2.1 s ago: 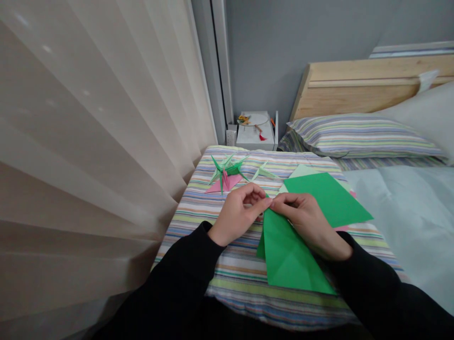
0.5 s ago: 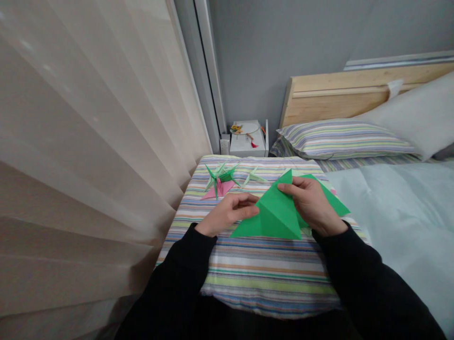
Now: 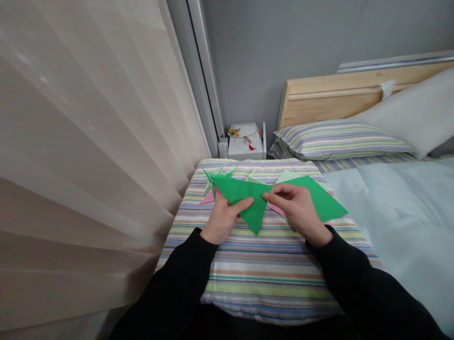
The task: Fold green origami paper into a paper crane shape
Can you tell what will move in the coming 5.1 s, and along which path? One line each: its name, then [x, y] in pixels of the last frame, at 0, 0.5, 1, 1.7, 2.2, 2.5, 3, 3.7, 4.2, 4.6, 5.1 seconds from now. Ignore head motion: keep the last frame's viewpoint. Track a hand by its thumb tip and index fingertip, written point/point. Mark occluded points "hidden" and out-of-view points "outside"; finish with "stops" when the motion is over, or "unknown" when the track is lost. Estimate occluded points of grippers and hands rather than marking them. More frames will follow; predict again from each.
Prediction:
creased green origami paper: [248, 198] [249, 204] [250, 206] [244, 201] [243, 206] [244, 210] [247, 217] [257, 262] [257, 272] [259, 254] [259, 237]
left hand: [256, 198]/[252, 190] [257, 202]/[253, 193] [255, 203]/[253, 194] [252, 197]/[250, 194] [234, 186]/[233, 193] [225, 182]/[226, 183] [204, 176]/[208, 178] [259, 212]/[252, 227] [264, 221]/[244, 236] [261, 210]/[240, 224] [259, 206]/[245, 220]
right hand: [261, 196]/[269, 200] [261, 198]/[270, 203] [262, 194]/[270, 200] [252, 205]/[262, 212] [248, 212]/[260, 220] [249, 214]/[262, 222] [252, 220]/[266, 227] [264, 201]/[262, 211] [255, 213]/[260, 217] [257, 205]/[265, 217] [259, 205]/[265, 212]

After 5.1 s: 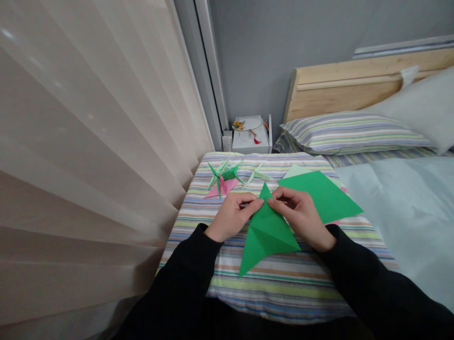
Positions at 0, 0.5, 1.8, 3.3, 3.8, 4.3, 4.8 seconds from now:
creased green origami paper: [267, 234] [273, 223] [263, 207] [253, 200] [252, 204] stops
left hand: [267, 201]/[252, 216] [268, 204]/[253, 217] [270, 209]/[272, 200] [262, 198]/[255, 190] [263, 199]/[258, 196] [264, 202]/[256, 196] [264, 204]/[254, 195]
right hand: [267, 200]/[272, 208] [275, 192]/[285, 201] [272, 192]/[280, 204] [262, 190]/[275, 202] [263, 195]/[276, 208] [264, 200]/[277, 212] [264, 202]/[278, 211]

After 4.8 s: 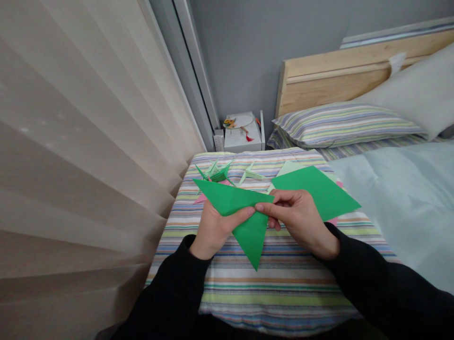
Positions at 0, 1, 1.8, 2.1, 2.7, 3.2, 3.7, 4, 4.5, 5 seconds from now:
creased green origami paper: [243, 212] [239, 202] [241, 198] [241, 198] [238, 198] [238, 204] [239, 227] [242, 209] [241, 219] [244, 198]
left hand: [255, 209]/[245, 199] [250, 199]/[249, 201] [238, 187]/[246, 195] [241, 190]/[247, 198] [252, 199]/[250, 195] [230, 185]/[229, 189] [204, 178]/[205, 177] [219, 179]/[228, 185] [211, 177]/[216, 177] [248, 199]/[248, 198]
right hand: [254, 208]/[270, 216] [256, 204]/[268, 214] [257, 199]/[272, 211] [259, 198]/[273, 210] [250, 207]/[262, 218] [247, 211]/[262, 223] [246, 224]/[264, 232] [251, 214]/[263, 223] [246, 220]/[265, 228] [255, 204]/[263, 211]

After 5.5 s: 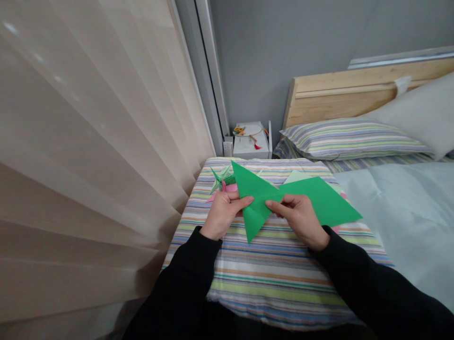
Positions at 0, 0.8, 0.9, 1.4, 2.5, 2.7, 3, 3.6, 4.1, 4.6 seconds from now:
left hand: [258, 198]/[257, 199] [259, 201]/[259, 203] [259, 201]/[259, 203] [258, 203]/[257, 203] [268, 208]/[268, 200] [268, 208]/[267, 199] [267, 206]/[265, 196] [263, 201]/[264, 205] stops
right hand: [265, 202]/[275, 214] [270, 197]/[280, 212] [269, 197]/[279, 212] [273, 200]/[269, 189] [270, 200]/[283, 217] [270, 200]/[281, 218] [269, 199]/[282, 217] [269, 197]/[287, 214] [269, 197]/[284, 214] [269, 197]/[282, 213]

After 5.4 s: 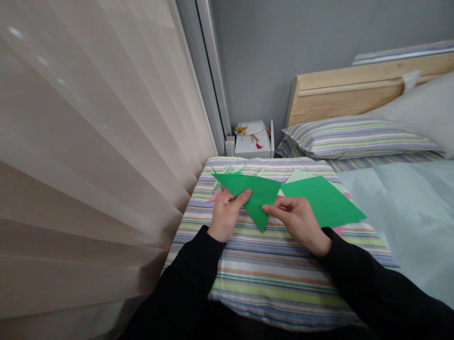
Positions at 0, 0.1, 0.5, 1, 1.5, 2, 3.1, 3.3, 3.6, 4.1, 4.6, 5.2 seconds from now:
creased green origami paper: [254, 195] [254, 196] [253, 199] [251, 208] [254, 201] [253, 205] [263, 190] [268, 188] [253, 193] [267, 190] [267, 189] [269, 195]
left hand: [252, 190]/[251, 194] [248, 187]/[248, 193] [232, 178]/[235, 185] [211, 173]/[216, 174] [229, 179]/[228, 189] [219, 176]/[214, 188] [248, 186]/[247, 191] [256, 191]/[253, 185] [257, 197]/[262, 194] [252, 196]/[253, 191] [247, 195]/[249, 187] [247, 199]/[250, 194]
right hand: [261, 207]/[273, 218] [261, 208]/[274, 220] [260, 213]/[273, 224] [257, 218]/[277, 228] [261, 211]/[274, 222] [260, 215]/[276, 225] [269, 196]/[282, 210] [271, 195]/[286, 208] [261, 208]/[278, 218] [284, 185]/[287, 181] [285, 187]/[292, 177] [286, 193]/[285, 186]

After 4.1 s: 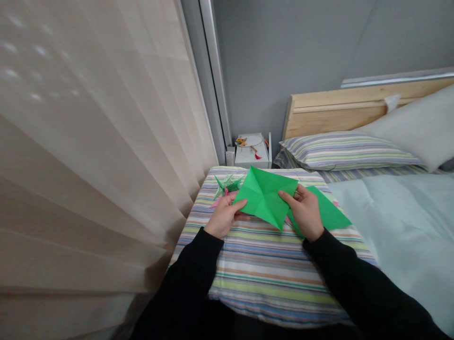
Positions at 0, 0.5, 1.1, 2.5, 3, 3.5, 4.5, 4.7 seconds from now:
creased green origami paper: [264, 196] [264, 195] [265, 201] [265, 182] [263, 183] [266, 188] [266, 202] [269, 204]
right hand: [278, 192]/[281, 188] [279, 194]/[286, 185] [281, 199]/[280, 193] [272, 182]/[277, 170] [272, 186]/[276, 173] [275, 186]/[276, 171] [268, 194]/[272, 198] [267, 193]/[275, 192]

